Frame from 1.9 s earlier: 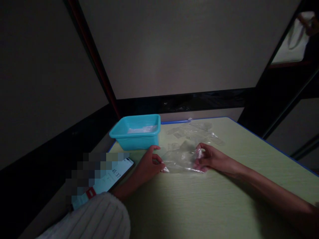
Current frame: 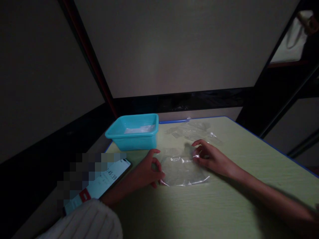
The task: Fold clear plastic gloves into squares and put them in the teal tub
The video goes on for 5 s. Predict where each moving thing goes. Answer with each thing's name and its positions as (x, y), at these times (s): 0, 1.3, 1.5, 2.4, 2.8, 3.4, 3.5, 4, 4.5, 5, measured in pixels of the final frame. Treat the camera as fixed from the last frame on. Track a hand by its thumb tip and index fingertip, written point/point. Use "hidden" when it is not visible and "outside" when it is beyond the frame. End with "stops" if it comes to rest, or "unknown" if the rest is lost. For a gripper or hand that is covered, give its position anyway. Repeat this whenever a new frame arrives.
clear plastic glove: (182, 168) (184, 168) (185, 167) (186, 167) (187, 167) (185, 167) (186, 168) (189, 168) (188, 168) (186, 165)
left hand: (164, 175)/(161, 154) (172, 181)/(178, 165) (174, 189)/(182, 170) (176, 197)/(182, 170) (177, 196)/(182, 173) (177, 198)/(183, 172) (177, 201)/(184, 172) (181, 220)/(186, 176) (185, 226)/(187, 179) (176, 199)/(182, 176)
right hand: (195, 159)/(192, 149) (196, 151)/(188, 148) (200, 152)/(193, 152) (203, 154)/(197, 151) (200, 170)/(198, 158) (201, 175)/(197, 160) (202, 175)/(198, 160) (217, 181)/(209, 172) (212, 185)/(208, 188) (209, 169)/(208, 173)

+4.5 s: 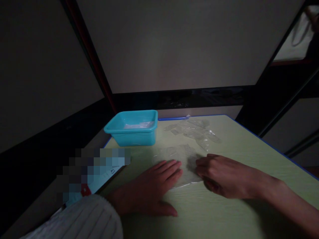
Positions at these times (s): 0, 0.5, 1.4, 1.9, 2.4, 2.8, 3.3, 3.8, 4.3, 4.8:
clear plastic glove: (185, 164) (183, 161) (197, 188) (186, 177) (186, 179) (186, 179) (186, 182) (186, 182) (189, 180) (188, 179)
left hand: (180, 218)/(184, 175) (173, 194)/(179, 172) (169, 164)/(178, 177) (161, 151)/(158, 166) (161, 168)/(166, 152) (162, 171)/(167, 151) (163, 164)/(167, 153) (165, 172)/(170, 162) (166, 172)/(171, 169) (166, 173)/(170, 169)
right hand: (208, 180)/(204, 183) (206, 165)/(204, 169) (198, 146)/(203, 149) (195, 143)/(199, 146) (192, 161)/(184, 153) (190, 167)/(179, 153) (187, 174)/(175, 158) (186, 175)/(175, 158) (192, 163)/(181, 148) (197, 156)/(188, 143)

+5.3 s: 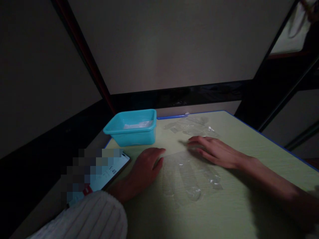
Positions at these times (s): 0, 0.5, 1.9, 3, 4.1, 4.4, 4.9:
clear plastic glove: (190, 175) (190, 178) (191, 176) (195, 180) (205, 191) (205, 190) (192, 172)
left hand: (162, 159)/(167, 153) (172, 170)/(176, 155) (168, 168)/(172, 155) (169, 171)/(179, 159) (181, 190)/(181, 167) (186, 201)/(180, 164) (173, 182)/(170, 154)
right hand: (195, 150)/(188, 145) (188, 161)/(179, 154) (198, 152)/(192, 149) (194, 152)/(186, 148) (191, 156)/(180, 145) (191, 155)/(181, 144) (200, 146)/(190, 141)

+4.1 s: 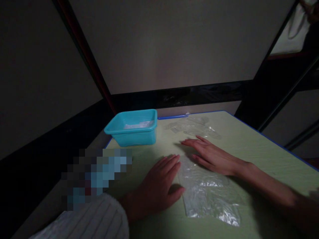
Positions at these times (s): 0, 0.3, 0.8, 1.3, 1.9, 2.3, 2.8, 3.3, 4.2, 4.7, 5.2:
clear plastic glove: (207, 191) (207, 190) (193, 171) (193, 171) (193, 172) (192, 172) (188, 170) (184, 168) (183, 166) stops
left hand: (183, 190)/(183, 167) (187, 201)/(181, 164) (175, 182)/(171, 154) (179, 189)/(177, 159) (178, 189)/(177, 159) (179, 188)/(176, 159) (177, 177)/(179, 166) (178, 197)/(175, 192) (174, 188)/(171, 194) (176, 184)/(178, 187) (175, 177)/(175, 178)
right hand: (192, 156)/(181, 145) (193, 155)/(183, 144) (201, 146)/(191, 141) (206, 167)/(193, 140) (202, 168)/(188, 139) (204, 170)/(189, 141) (198, 176)/(196, 176) (198, 189)/(200, 194) (201, 192)/(197, 189) (193, 181)/(196, 184) (194, 174)/(198, 179)

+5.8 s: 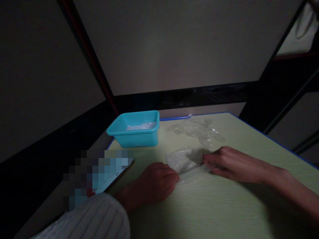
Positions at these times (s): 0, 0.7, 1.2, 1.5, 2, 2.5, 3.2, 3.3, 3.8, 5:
left hand: (177, 180)/(177, 184) (175, 167)/(171, 170) (174, 166)/(167, 158) (173, 166)/(166, 158) (173, 165)/(165, 157) (167, 164)/(169, 156) (182, 189)/(179, 164) (183, 190)/(179, 164) (184, 191)/(183, 167) (181, 189)/(180, 160)
right hand: (209, 167)/(210, 171) (198, 160)/(200, 157) (202, 152)/(199, 147) (194, 156)/(187, 150) (194, 156)/(187, 150) (193, 157)/(187, 152) (195, 156)/(189, 153) (194, 156)/(187, 151) (180, 188)/(177, 157) (201, 177)/(193, 154)

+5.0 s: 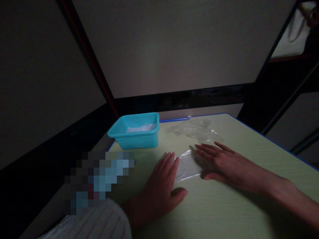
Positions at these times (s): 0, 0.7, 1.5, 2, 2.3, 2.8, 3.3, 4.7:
clear plastic glove: (187, 166) (184, 166) (187, 172) (187, 170) (187, 167) (187, 169) (188, 175) (189, 182)
left hand: (181, 190)/(180, 161) (179, 189)/(180, 167) (180, 184)/(183, 168) (181, 193)/(188, 173) (185, 199)/(187, 177) (178, 180)/(186, 177) (179, 178)/(175, 192) (182, 183)/(182, 185)
right hand: (201, 177)/(193, 155) (197, 164)/(198, 168) (202, 192)/(208, 190) (199, 191)/(201, 194) (200, 183)/(201, 188) (202, 183)/(195, 181) (199, 177)/(206, 185) (191, 172)/(193, 159)

